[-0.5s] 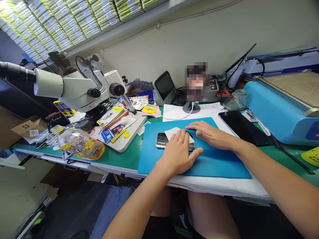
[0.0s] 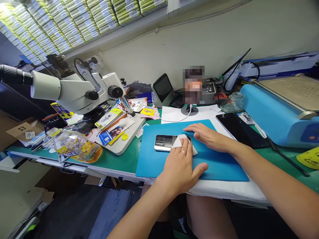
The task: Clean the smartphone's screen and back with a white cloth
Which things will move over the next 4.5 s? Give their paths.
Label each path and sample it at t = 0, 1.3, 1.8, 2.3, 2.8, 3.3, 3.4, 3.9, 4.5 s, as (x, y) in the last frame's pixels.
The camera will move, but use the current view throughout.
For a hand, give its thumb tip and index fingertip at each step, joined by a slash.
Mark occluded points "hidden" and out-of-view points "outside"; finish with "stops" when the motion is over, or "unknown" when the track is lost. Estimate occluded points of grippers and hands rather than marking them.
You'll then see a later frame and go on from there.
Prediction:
white cloth: (183, 143) (156, 141) (156, 141) (156, 141) (152, 140) (151, 143) (152, 143) (152, 144) (154, 146)
left hand: (209, 164)/(192, 142) (96, 203)/(106, 203) unknown

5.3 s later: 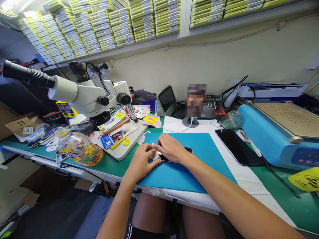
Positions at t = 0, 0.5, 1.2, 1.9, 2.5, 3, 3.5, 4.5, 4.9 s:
white cloth: (156, 155) (154, 154) (153, 154) (153, 153) (177, 148) (183, 146) (184, 153) (149, 141) (157, 146)
left hand: (160, 159)/(159, 154) (160, 158)/(160, 150) (162, 135)/(162, 137) (152, 150)/(153, 151) (174, 146)/(175, 147) (180, 147)/(178, 134) (181, 152)/(180, 140) (148, 140)/(155, 130) (153, 150)/(162, 141)
right hand: (153, 144)/(159, 147) (154, 142)/(158, 145) (192, 135)/(189, 140) (188, 137)/(185, 134) (182, 155)/(182, 152) (185, 147)/(188, 154) (188, 151)/(185, 156) (184, 144)/(182, 147) (185, 145)/(182, 148)

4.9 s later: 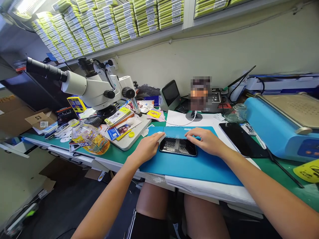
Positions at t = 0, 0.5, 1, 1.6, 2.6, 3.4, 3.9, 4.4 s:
white cloth: (160, 138) (159, 145) (160, 140) (161, 143) (163, 140) (162, 143) (165, 140) (164, 145)
left hand: (157, 142)/(165, 134) (155, 154)/(163, 146) (165, 148)/(166, 140) (166, 152)/(167, 143) (170, 147)/(169, 139) (172, 151)/(170, 142) (175, 147)/(172, 139) (175, 154)/(173, 143)

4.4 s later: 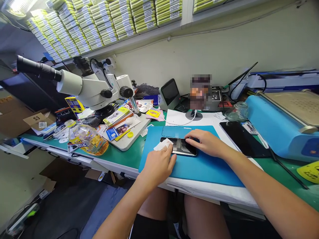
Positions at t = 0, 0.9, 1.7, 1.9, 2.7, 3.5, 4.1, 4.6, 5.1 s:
white cloth: (163, 145) (165, 142) (165, 150) (169, 144) (172, 142) (170, 149) (172, 145) (179, 141) (178, 145)
left hand: (175, 154)/(173, 144) (178, 152)/(173, 140) (178, 161)/(175, 147) (181, 152)/(178, 143) (185, 152)/(183, 146) (184, 161)/(181, 148) (187, 156)/(183, 145) (191, 151)/(186, 144) (192, 157)/(186, 148)

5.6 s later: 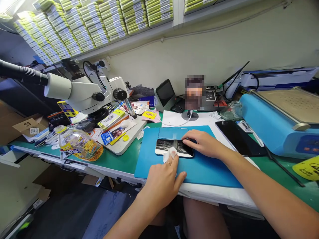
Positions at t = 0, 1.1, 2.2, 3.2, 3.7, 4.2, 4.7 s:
white cloth: (170, 155) (176, 147) (180, 144) (184, 148) (183, 155) (183, 154) (171, 156)
left hand: (184, 170)/(178, 153) (193, 160)/(185, 147) (202, 155)/(190, 142) (209, 164)/(195, 147) (210, 173)/(195, 153) (209, 173)/(194, 151) (181, 172)/(175, 154)
right hand: (183, 141)/(181, 142) (188, 138)/(184, 141) (190, 136)/(183, 138) stops

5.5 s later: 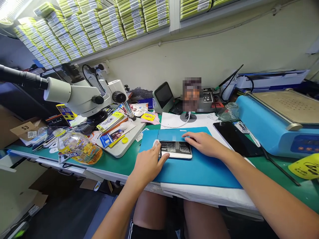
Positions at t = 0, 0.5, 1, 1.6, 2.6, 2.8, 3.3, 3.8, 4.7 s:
white cloth: (156, 145) (156, 143) (156, 151) (183, 148) (161, 146) (161, 145) (168, 144) (184, 148) (172, 147)
left hand: (165, 154)/(161, 145) (168, 152)/(162, 143) (169, 162)/(162, 148) (213, 164)/(193, 147) (166, 151)/(162, 143) (165, 152)/(161, 143) (179, 150)/(171, 143) (202, 158)/(189, 143) (185, 152)/(174, 142)

